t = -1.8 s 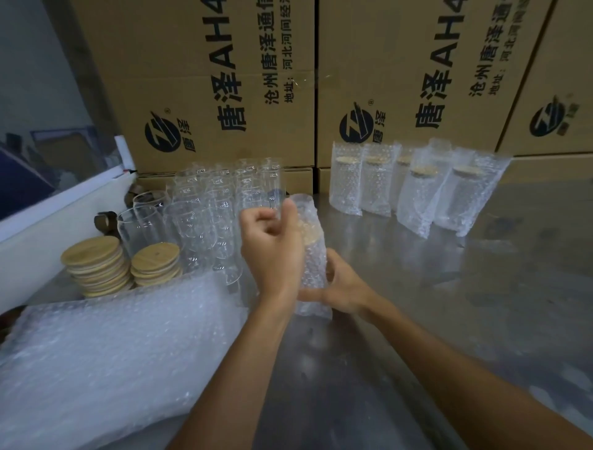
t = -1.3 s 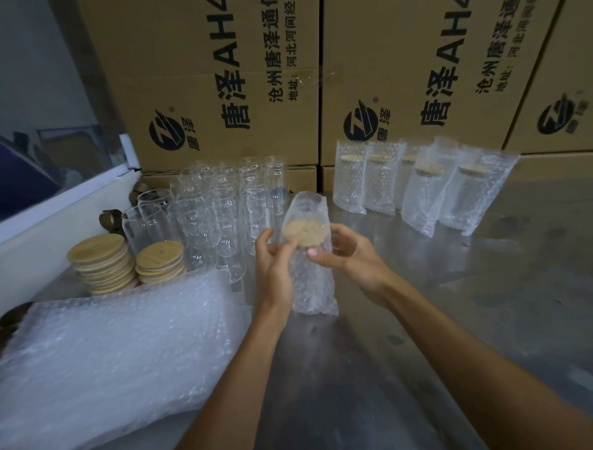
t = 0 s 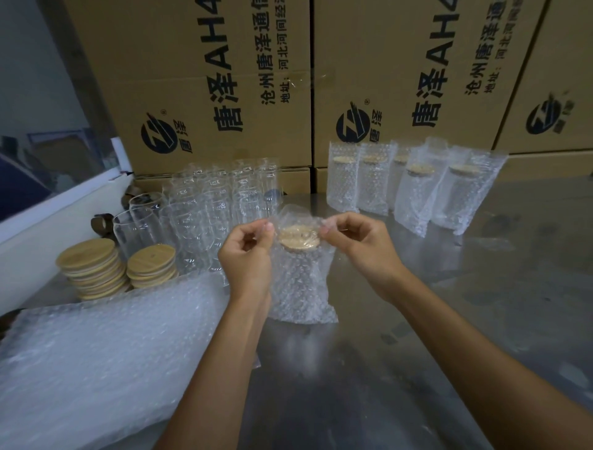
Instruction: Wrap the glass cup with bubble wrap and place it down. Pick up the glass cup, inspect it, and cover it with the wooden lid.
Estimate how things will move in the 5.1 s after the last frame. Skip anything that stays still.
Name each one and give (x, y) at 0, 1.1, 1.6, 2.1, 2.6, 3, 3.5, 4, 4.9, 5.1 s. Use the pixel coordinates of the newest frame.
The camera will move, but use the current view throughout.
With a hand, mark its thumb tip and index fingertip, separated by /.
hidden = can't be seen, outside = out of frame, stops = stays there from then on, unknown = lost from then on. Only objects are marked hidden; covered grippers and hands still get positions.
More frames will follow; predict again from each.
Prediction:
bubble-wrapped glass cup with wooden lid: (301, 271) (301, 271) (302, 266) (297, 246) (365, 233) (376, 207) (380, 190) (379, 193) (374, 196) (374, 196)
left hand: (268, 225)/(267, 221) (268, 224)/(258, 219) (292, 227)/(250, 218) (316, 246)/(279, 224) (315, 280)/(297, 262) (319, 295)/(306, 284) (319, 299)/(305, 299) (320, 295)/(308, 292) (277, 285)/(281, 276) (278, 285)/(283, 279)
right hand: (320, 232)/(321, 233) (312, 274)/(319, 232) (294, 304)/(308, 260) (300, 301)/(313, 262) (334, 268)/(352, 247) (357, 239)/(369, 222) (364, 216)/(392, 211) (372, 224)/(399, 218) (271, 217)/(272, 214) (249, 216)/(253, 195)

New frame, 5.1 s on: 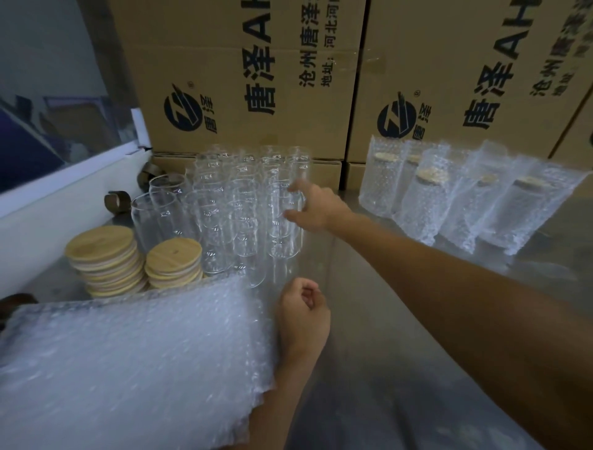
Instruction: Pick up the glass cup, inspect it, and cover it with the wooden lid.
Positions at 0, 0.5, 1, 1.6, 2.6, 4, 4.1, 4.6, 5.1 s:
clear glass cup: (285, 219) (293, 232) (314, 268) (317, 275) (319, 275) (327, 272) (324, 269) (327, 276) (339, 266)
left hand: (311, 296)/(320, 291) (315, 292)/(304, 276) (340, 291)/(292, 263) (327, 297)/(291, 252) (337, 294)/(292, 248) (343, 300)/(301, 253) (346, 297)/(295, 253) (352, 290)/(303, 250) (371, 306)/(307, 256)
right hand: (284, 212)/(289, 189) (286, 222)/(311, 236) (304, 249)/(323, 265) (298, 242)/(324, 246) (297, 258)/(323, 239) (335, 235)/(338, 243) (339, 232)/(331, 234) (318, 243)/(326, 227) (373, 212)/(355, 243)

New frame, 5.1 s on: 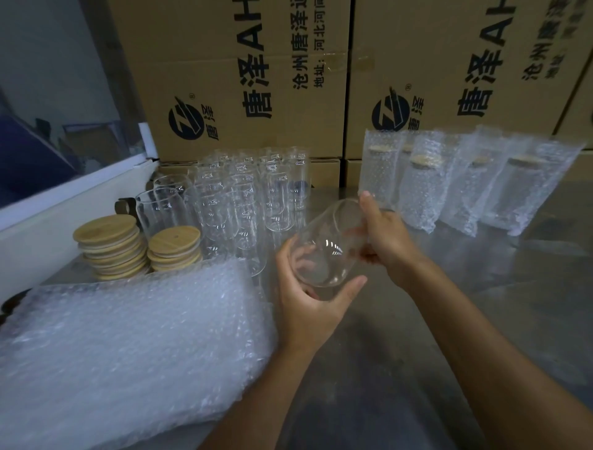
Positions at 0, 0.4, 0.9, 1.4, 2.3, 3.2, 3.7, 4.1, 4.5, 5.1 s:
clear glass cup: (332, 243) (307, 244) (301, 241) (317, 247) (316, 245) (330, 251) (317, 241) (328, 235) (329, 241) (336, 240)
left hand: (363, 276)/(299, 233) (343, 251)/(286, 228) (339, 250)/(277, 225) (352, 259)/(291, 225) (349, 258)/(287, 229) (347, 269)/(298, 227) (314, 249)/(293, 229) (338, 257)/(308, 231) (336, 255)/(311, 236) (335, 256)/(322, 249)
right hand: (363, 190)/(349, 224) (326, 211)/(308, 250) (316, 201)/(300, 211) (302, 212)/(322, 213) (322, 200)/(312, 207) (314, 220)/(315, 228) (317, 247)/(329, 227) (312, 216)/(334, 200) (321, 210)/(326, 210) (353, 194)/(330, 213)

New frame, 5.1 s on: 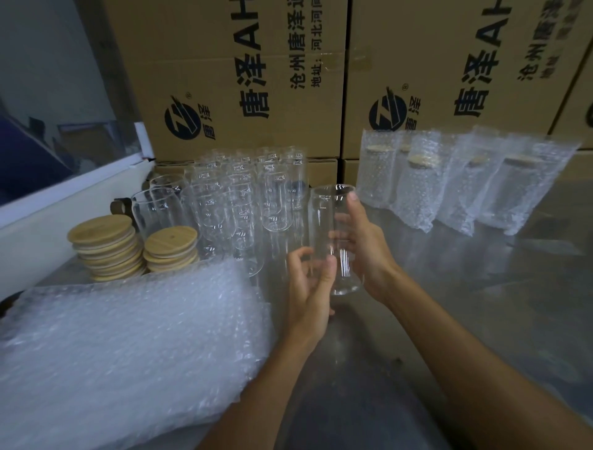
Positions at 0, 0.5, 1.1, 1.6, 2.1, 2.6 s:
left hand: (333, 255)/(320, 248) (321, 257)/(319, 254) (291, 253)/(316, 257) (311, 256)/(326, 255) (295, 251)/(315, 262) (311, 258)/(322, 251)
right hand: (351, 193)/(328, 213) (359, 199)/(323, 228) (331, 201)/(314, 225) (328, 208)/(321, 225) (343, 197)/(312, 223) (345, 192)/(322, 211)

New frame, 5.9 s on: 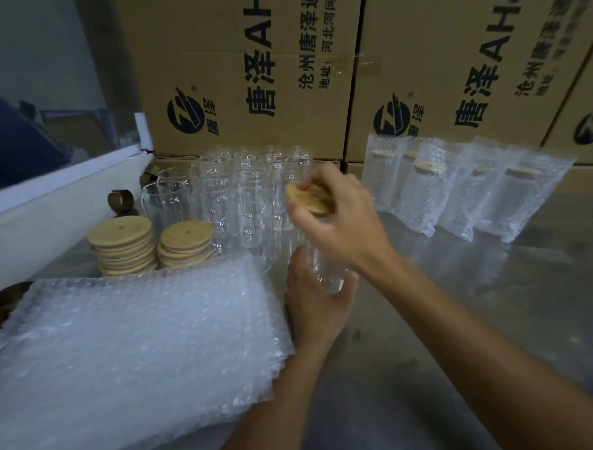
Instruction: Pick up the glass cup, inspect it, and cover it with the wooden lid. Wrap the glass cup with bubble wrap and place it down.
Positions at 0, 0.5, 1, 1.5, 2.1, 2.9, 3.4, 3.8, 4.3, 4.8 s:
clear glass cup: (327, 254) (331, 248) (323, 249) (331, 250) (327, 252) (329, 255) (330, 255) (325, 254) (377, 218) (375, 228)
round wooden lid: (310, 198) (340, 207) (328, 211) (340, 212) (328, 210) (332, 210) (333, 210) (327, 210) (402, 195) (401, 222)
bubble wrap pouch: (141, 343) (141, 343) (141, 343) (141, 343) (141, 343) (141, 343) (167, 342) (179, 331) (283, 247) (294, 251)
left hand: (354, 271)/(308, 243) (353, 269)/(300, 236) (345, 267)/(295, 237) (350, 270)/(303, 235) (347, 270)/(295, 235) (298, 228)/(272, 243) (255, 297)/(226, 306) (242, 253)/(229, 272) (307, 203)/(317, 208) (335, 247)/(346, 243)
right hand: (289, 202)/(302, 192) (323, 214)/(327, 194) (315, 218)/(315, 199) (315, 218)/(331, 203) (308, 241)/(331, 196) (315, 238)/(326, 212) (315, 243)/(329, 207) (310, 276)/(322, 242) (375, 204)/(362, 229) (395, 206)/(345, 234)

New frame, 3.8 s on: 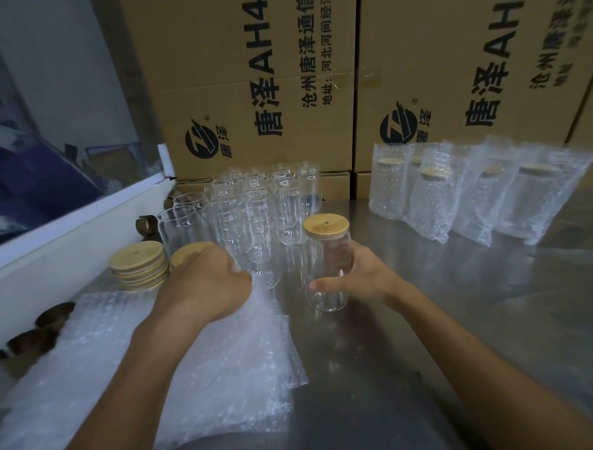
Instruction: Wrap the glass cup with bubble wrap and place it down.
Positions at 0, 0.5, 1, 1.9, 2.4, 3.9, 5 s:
clear glass cup: (327, 267) (376, 229) (376, 239) (369, 235) (379, 238) (342, 251) (337, 256)
round wooden lid: (326, 225) (398, 206) (401, 232) (404, 225) (413, 209) (351, 214) (329, 219)
bubble wrap pouch: (181, 345) (275, 264) (291, 267) (305, 274) (320, 285) (332, 283) (345, 260)
left hand: (242, 270)/(229, 289) (302, 220)/(311, 224) (338, 260)/(347, 256) (327, 250)/(336, 246) (319, 258)/(331, 250) (308, 252)/(319, 244) (305, 193)/(311, 188)
right hand: (311, 290)/(325, 255) (371, 217)/(363, 241) (391, 217)/(348, 246) (390, 213)/(349, 241) (385, 216)/(357, 234) (363, 245)/(362, 232) (370, 202)/(376, 182)

